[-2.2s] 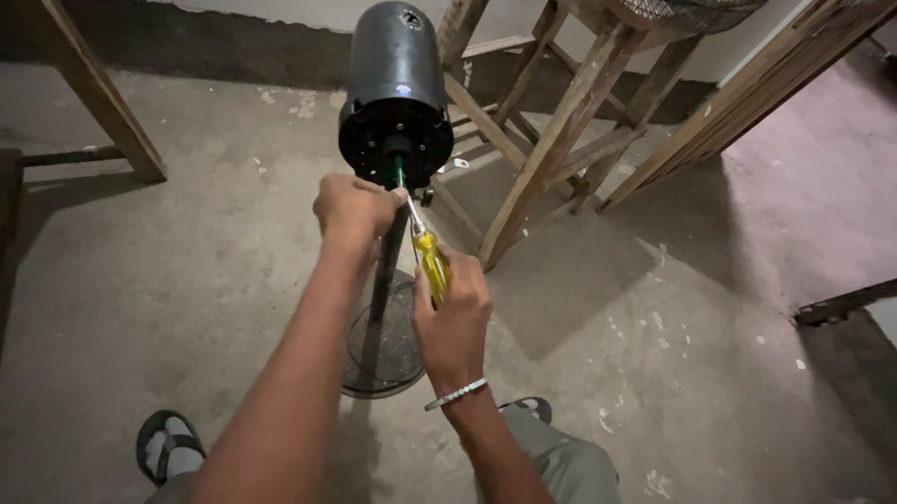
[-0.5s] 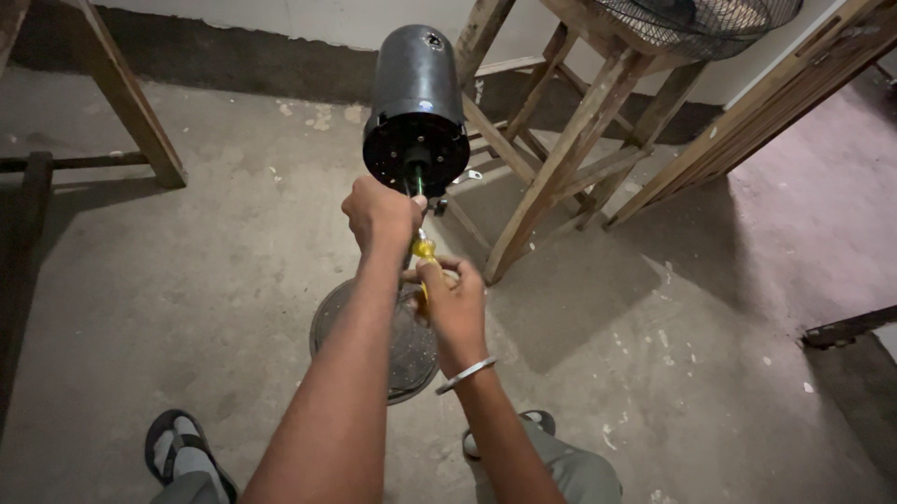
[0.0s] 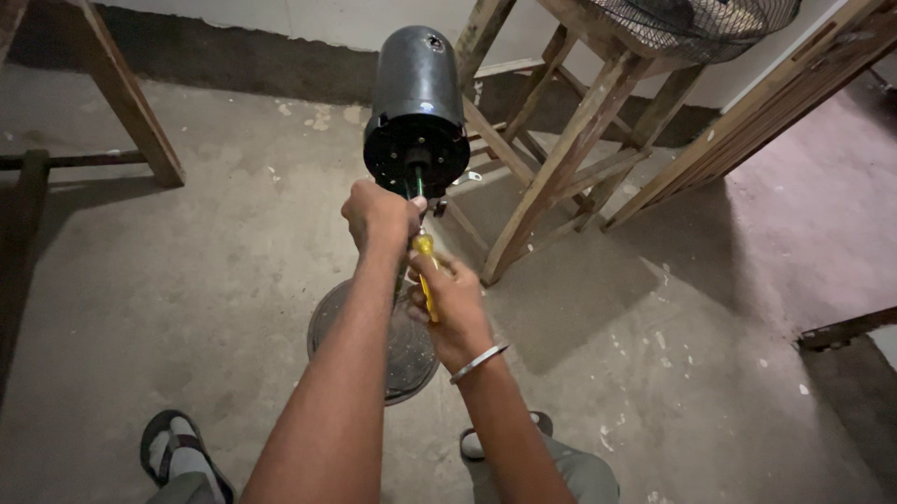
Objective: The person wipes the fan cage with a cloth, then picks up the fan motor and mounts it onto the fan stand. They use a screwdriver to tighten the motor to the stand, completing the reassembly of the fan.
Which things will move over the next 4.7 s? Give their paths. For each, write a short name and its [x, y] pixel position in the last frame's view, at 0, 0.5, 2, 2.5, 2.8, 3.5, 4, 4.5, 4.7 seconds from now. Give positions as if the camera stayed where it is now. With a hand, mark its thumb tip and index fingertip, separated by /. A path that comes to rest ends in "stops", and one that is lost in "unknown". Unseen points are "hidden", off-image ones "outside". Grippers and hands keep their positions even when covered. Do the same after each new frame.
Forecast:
yellow-handled screwdriver: [423, 248] [413, 259] [402, 230] [399, 226] [392, 232] [388, 232] [393, 266] [456, 239] [446, 232]
left hand: [423, 203]/[390, 202] [423, 204]/[401, 212] [397, 191]/[389, 182] [392, 188]/[387, 185] [388, 186]/[385, 181] [386, 185]/[386, 182] [376, 224]/[380, 232] [404, 189]/[392, 189] [401, 188]/[389, 185]
right hand: [418, 259]/[419, 259] [415, 269]/[423, 268] [404, 235]/[411, 235] [393, 276]/[408, 237] [397, 245]/[389, 240] [402, 251]/[379, 265] [389, 285]/[384, 287] [446, 273]/[472, 238] [443, 271]/[464, 233]

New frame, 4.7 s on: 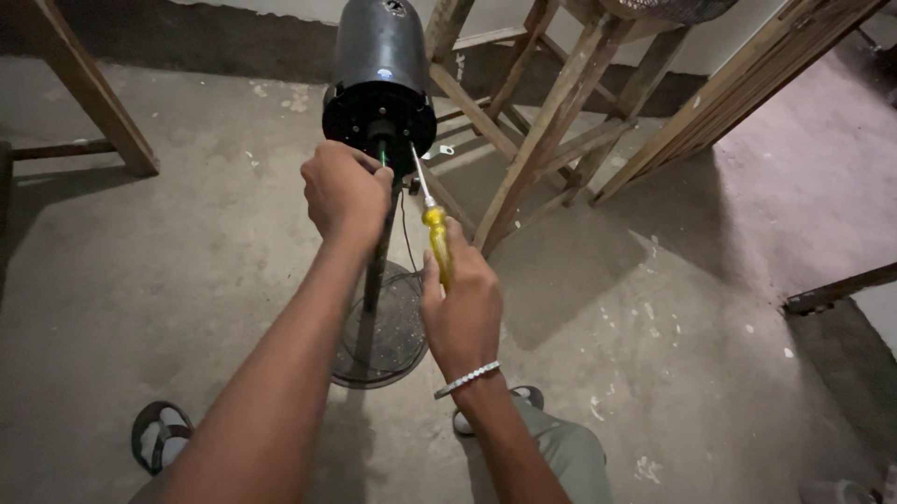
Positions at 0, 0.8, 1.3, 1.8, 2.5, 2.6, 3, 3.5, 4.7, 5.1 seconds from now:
yellow-handled screwdriver: [433, 217] [431, 199] [434, 196] [440, 195] [418, 176] [421, 178] [426, 176] [432, 175] [442, 217] [439, 220]
left hand: [385, 173]/[373, 170] [360, 159]/[365, 157] [366, 161]/[364, 157] [359, 162]/[360, 158] [361, 160]/[361, 157] [359, 163]/[363, 161] [367, 164]/[367, 158] [361, 163]/[362, 160] stops
right hand: [431, 258]/[453, 218] [428, 244]/[445, 195] [429, 241]/[452, 197] [438, 239]/[460, 196] [427, 184]/[407, 205] [438, 188]/[417, 207] [418, 209]/[448, 190] [454, 184]/[429, 194] [440, 252]/[460, 238] [435, 251]/[456, 233]

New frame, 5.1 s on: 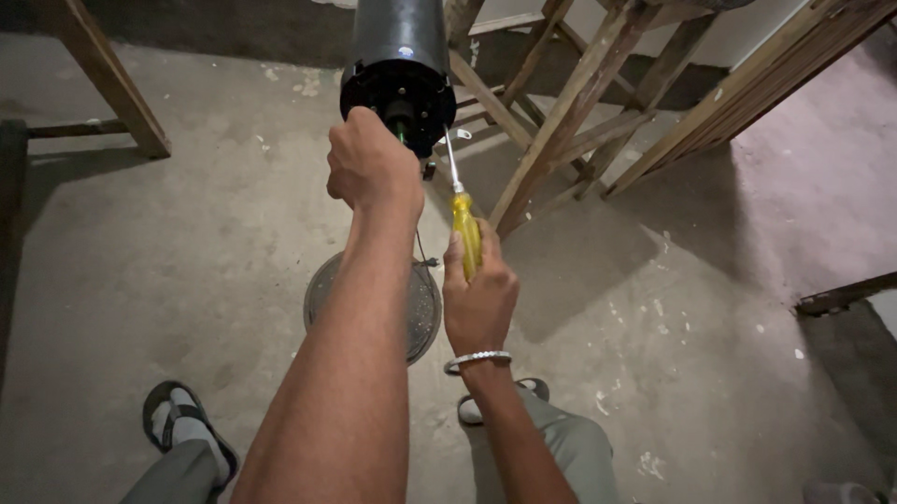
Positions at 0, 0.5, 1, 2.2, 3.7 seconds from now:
yellow-handled screwdriver: [461, 204] [458, 189] [451, 188] [432, 250] [94, 367]
left hand: [385, 148]/[380, 137] [381, 147]/[378, 138] [390, 155]/[379, 137] [416, 174]/[404, 180] [87, 264]/[86, 240]
right hand: [457, 236]/[477, 219] [449, 219]/[476, 203] [456, 209]/[431, 224] [432, 284]/[429, 300] [161, 439]/[139, 363]

